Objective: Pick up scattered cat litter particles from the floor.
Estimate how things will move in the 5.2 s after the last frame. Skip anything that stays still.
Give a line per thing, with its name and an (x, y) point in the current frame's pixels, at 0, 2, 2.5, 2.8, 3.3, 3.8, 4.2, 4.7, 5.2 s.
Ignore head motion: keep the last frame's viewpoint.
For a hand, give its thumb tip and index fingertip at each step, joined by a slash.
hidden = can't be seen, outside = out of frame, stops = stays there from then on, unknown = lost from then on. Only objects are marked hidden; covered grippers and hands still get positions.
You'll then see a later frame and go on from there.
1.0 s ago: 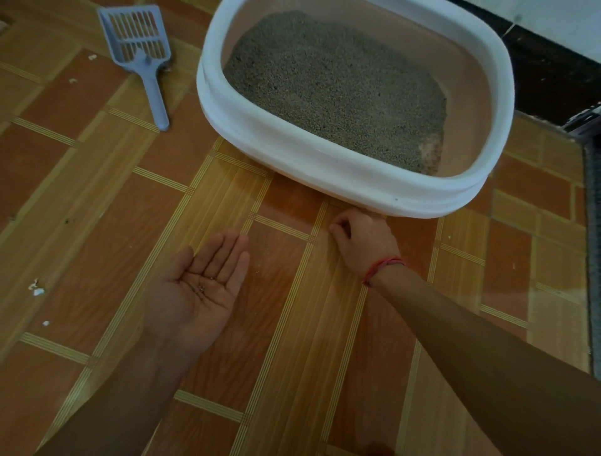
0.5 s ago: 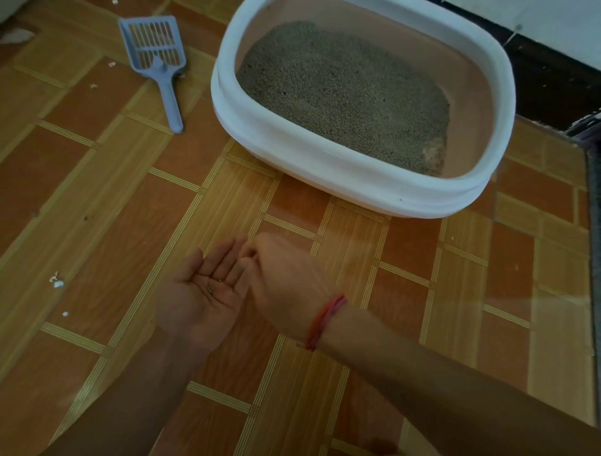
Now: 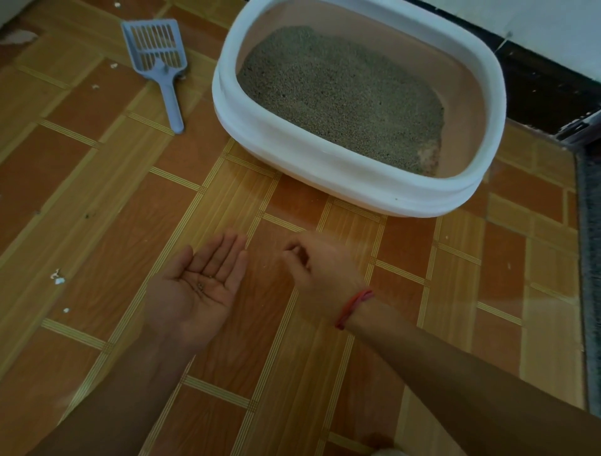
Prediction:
bunch of gray cat litter pellets: (199, 287) hidden (210, 280) (211, 278) (210, 278) (208, 280) (204, 281) (203, 290) (203, 304)

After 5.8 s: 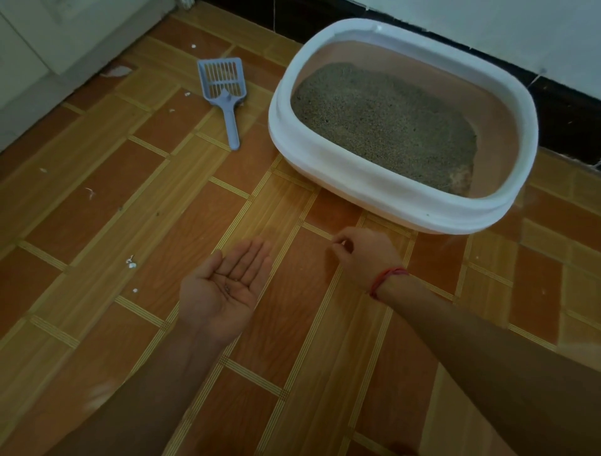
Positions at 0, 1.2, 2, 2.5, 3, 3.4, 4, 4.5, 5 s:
bunch of gray cat litter pellets: (226, 288) (220, 295) (220, 302) (206, 309) (172, 322) (185, 300) (193, 293) (189, 293) (184, 291)
left hand: (228, 249)/(262, 242) (221, 256)/(254, 251) (220, 262)/(257, 266) (207, 266)/(244, 264) (177, 278)/(210, 273) (188, 262)/(214, 256) (194, 259)/(218, 251) (186, 263)/(210, 248) (179, 264)/(199, 252)
right hand: (335, 238)/(332, 242) (313, 239)/(319, 253) (224, 268)/(230, 271) (216, 278)/(218, 283) (262, 229)/(262, 236) (245, 216)/(245, 224) (249, 214)/(254, 222) (193, 242)/(200, 250) (181, 276)/(191, 272)

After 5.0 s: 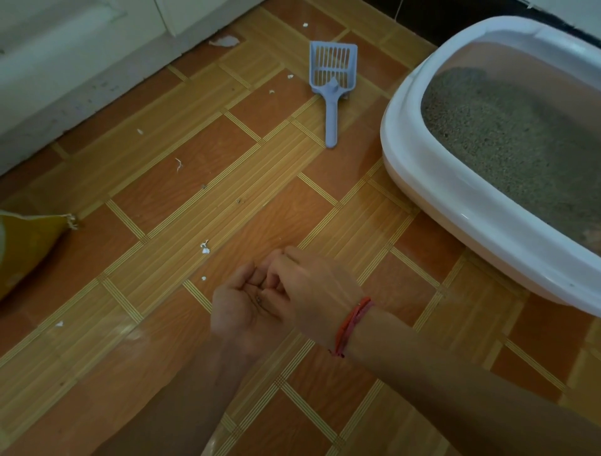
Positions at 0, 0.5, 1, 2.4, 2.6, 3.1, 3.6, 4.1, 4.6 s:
bunch of gray cat litter pellets: (258, 298) (232, 303) (228, 307) (225, 294) (203, 286) (187, 297) (216, 287) (225, 279) (199, 282)
left hand: (256, 264)/(285, 262) (233, 266)/(265, 259) (229, 266)/(260, 259) (225, 256)/(259, 246) (204, 249)/(236, 236) (181, 263)/(215, 246) (214, 253)/(243, 241) (217, 247)/(251, 234) (192, 251)/(223, 235)
right hand: (263, 284)/(273, 281) (295, 232)/(291, 237) (278, 228)/(281, 230) (254, 226)/(258, 232) (259, 206)/(259, 209) (235, 198)/(235, 199) (243, 206)/(246, 209) (242, 233)/(240, 247) (249, 196)/(250, 198)

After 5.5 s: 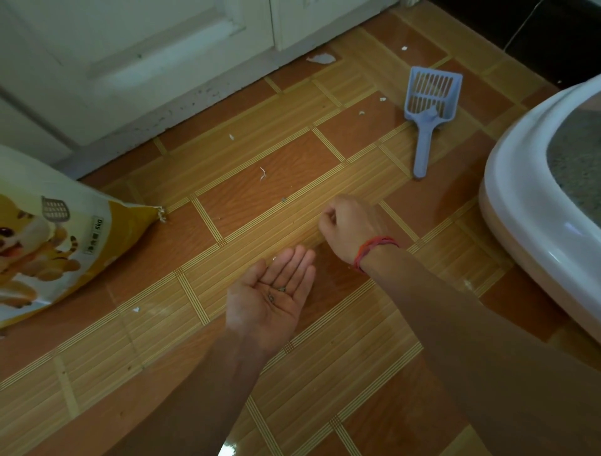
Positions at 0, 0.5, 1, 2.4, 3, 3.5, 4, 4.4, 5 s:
bunch of gray cat litter pellets: (272, 296) (279, 285) (230, 300) hidden (375, 329) (367, 324) (373, 333) (384, 341) (367, 339)
left hand: (270, 264)/(302, 256) (274, 257)/(307, 247) (229, 267)/(261, 255) (364, 281)/(388, 283) (380, 282)/(425, 295) (371, 283)/(415, 293) (377, 292)/(426, 306) (395, 302)/(445, 312) (371, 299)/(417, 314)
right hand: (324, 211)/(328, 221) (295, 262)/(297, 266) (292, 209)/(290, 210) (356, 292)/(348, 281) (489, 287)/(485, 282) (470, 275)/(466, 277) (451, 288)/(447, 302) (441, 317)/(429, 326) (469, 270)/(468, 273)

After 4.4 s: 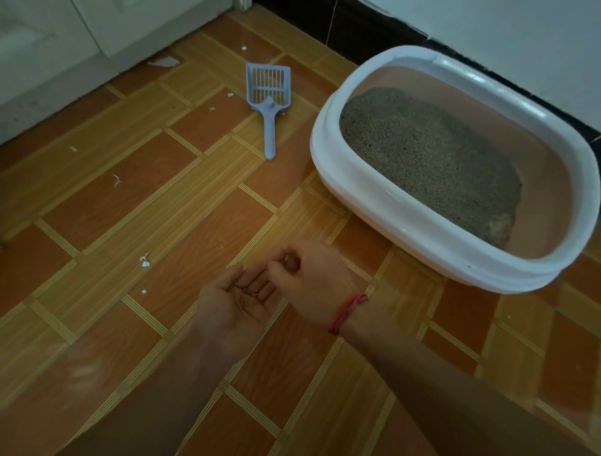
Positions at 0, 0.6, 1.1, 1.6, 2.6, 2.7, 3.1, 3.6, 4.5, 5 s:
bunch of gray cat litter pellets: (242, 298) (228, 301) (223, 301) (219, 304) (171, 313) (170, 313) (164, 318) (173, 321) (121, 333) (129, 331)
left hand: (248, 263)/(286, 260) (232, 268)/(263, 267) (226, 269)/(255, 267) (220, 274)/(245, 275) (174, 281)/(201, 275) (172, 281)/(200, 274) (164, 288)/(194, 277) (174, 286)/(205, 279) (115, 299)/(151, 283) (119, 301)/(157, 283)
right hand: (273, 262)/(265, 272) (316, 225)/(318, 227) (316, 225)/(319, 231) (227, 277)/(227, 280) (217, 239)/(219, 244) (218, 239)/(221, 247) (234, 245)/(233, 240) (244, 257)/(248, 269) (215, 309)/(215, 319) (206, 312)/(210, 318)

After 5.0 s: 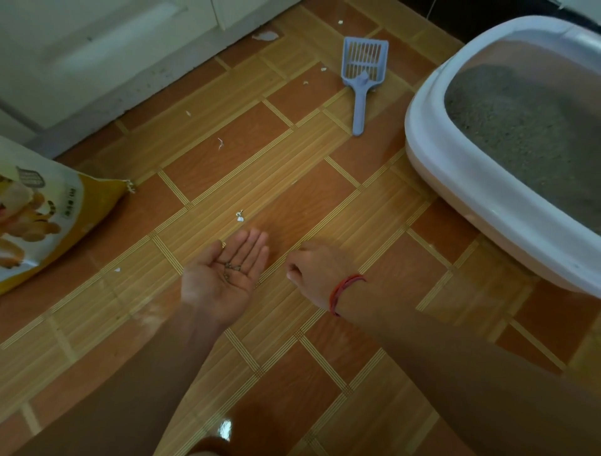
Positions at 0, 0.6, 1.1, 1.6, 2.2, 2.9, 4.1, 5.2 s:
bunch of gray cat litter pellets: (230, 271) (290, 283) (313, 300) (300, 274) (306, 278) (325, 292) (326, 282) (337, 285)
left hand: (224, 245)/(255, 234) (293, 253)/(327, 259) (319, 268)/(352, 284) (304, 245)/(335, 246) (309, 251)/(340, 254) (329, 266)/(341, 284) (332, 253)/(366, 260) (341, 257)/(368, 272)
right hand: (289, 268)/(292, 274) (328, 264)/(332, 279) (340, 299)/(340, 302) (406, 274)/(401, 269) (401, 262)/(398, 266) (340, 301)/(339, 304) (416, 255)/(412, 256) (349, 282)/(355, 279)

